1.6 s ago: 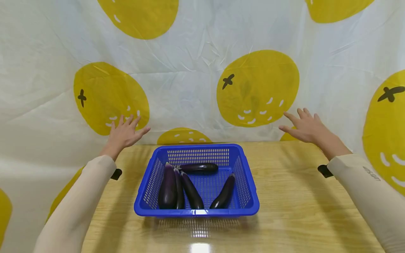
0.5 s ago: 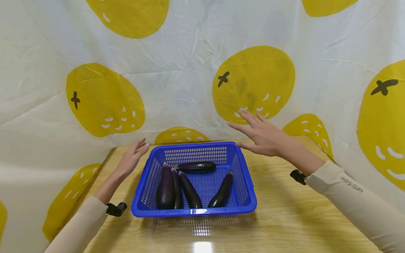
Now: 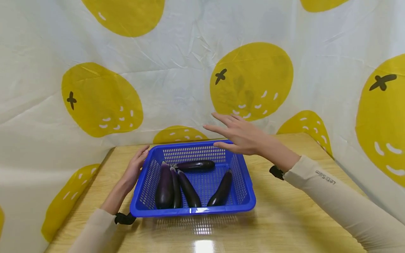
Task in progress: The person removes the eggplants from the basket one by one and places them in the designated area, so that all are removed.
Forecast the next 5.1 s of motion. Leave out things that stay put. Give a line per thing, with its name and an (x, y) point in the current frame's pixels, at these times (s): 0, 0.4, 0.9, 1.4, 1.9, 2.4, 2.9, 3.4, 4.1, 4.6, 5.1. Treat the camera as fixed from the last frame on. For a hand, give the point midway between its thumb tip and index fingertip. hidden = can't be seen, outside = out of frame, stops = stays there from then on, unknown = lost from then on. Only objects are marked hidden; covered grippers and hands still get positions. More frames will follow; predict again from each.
thick purple eggplant: (165, 187) (165, 187) (165, 187) (165, 187) (165, 187) (166, 186) (166, 185) (180, 163) (216, 142) (241, 137) (254, 146)
right hand: (213, 136) (196, 144) (173, 162) (166, 180) (166, 181) (168, 187) (169, 185) (183, 167) (220, 146) (245, 142) (259, 149)

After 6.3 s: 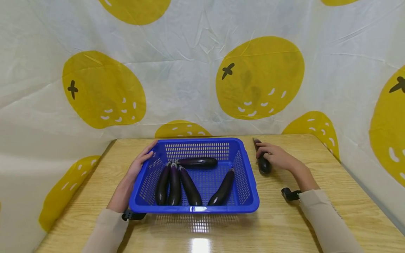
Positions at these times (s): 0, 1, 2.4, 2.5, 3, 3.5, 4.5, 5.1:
right hand: (265, 158) (261, 153) (266, 148) (266, 148) (267, 143) (261, 137) (216, 138) (206, 145)

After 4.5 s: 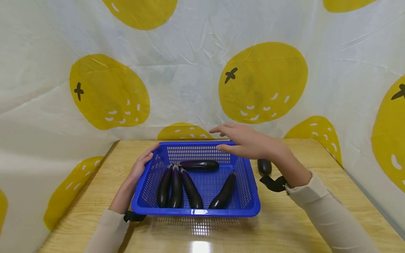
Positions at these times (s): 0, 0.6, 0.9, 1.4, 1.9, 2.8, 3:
right hand: (217, 141) (208, 148) (206, 148) (206, 149) (201, 148) (196, 157) (197, 158)

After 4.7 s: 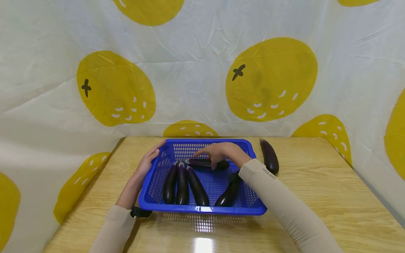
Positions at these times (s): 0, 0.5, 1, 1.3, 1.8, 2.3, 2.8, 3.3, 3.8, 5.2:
slender purple eggplant: (208, 164) (212, 160) (213, 153) (215, 148) (223, 138) (248, 130) (265, 130) (274, 133) (283, 135) (285, 153)
right hand: (206, 163) (211, 158) (215, 151) (218, 146) (229, 137) (256, 130) (272, 129) (282, 131) (290, 132) (287, 148)

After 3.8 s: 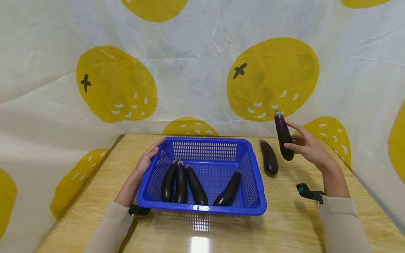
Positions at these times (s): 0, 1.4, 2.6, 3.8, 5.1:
slender purple eggplant: (283, 136) (285, 154) stops
right hand: (290, 133) (287, 148) (285, 152) (286, 153) (289, 147)

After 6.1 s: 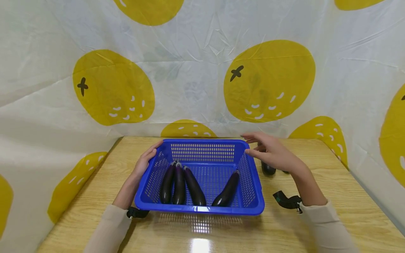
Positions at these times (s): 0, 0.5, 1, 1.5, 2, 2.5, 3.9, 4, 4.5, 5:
curved dark purple eggplant: (228, 190) (228, 190) (228, 190) (224, 193) (224, 193) (221, 186) (240, 151) (243, 147) (254, 140) (266, 136)
right hand: (248, 145) (227, 169) (222, 191) (226, 198) (228, 199) (224, 192) (245, 155) (248, 151) (251, 147) (263, 143)

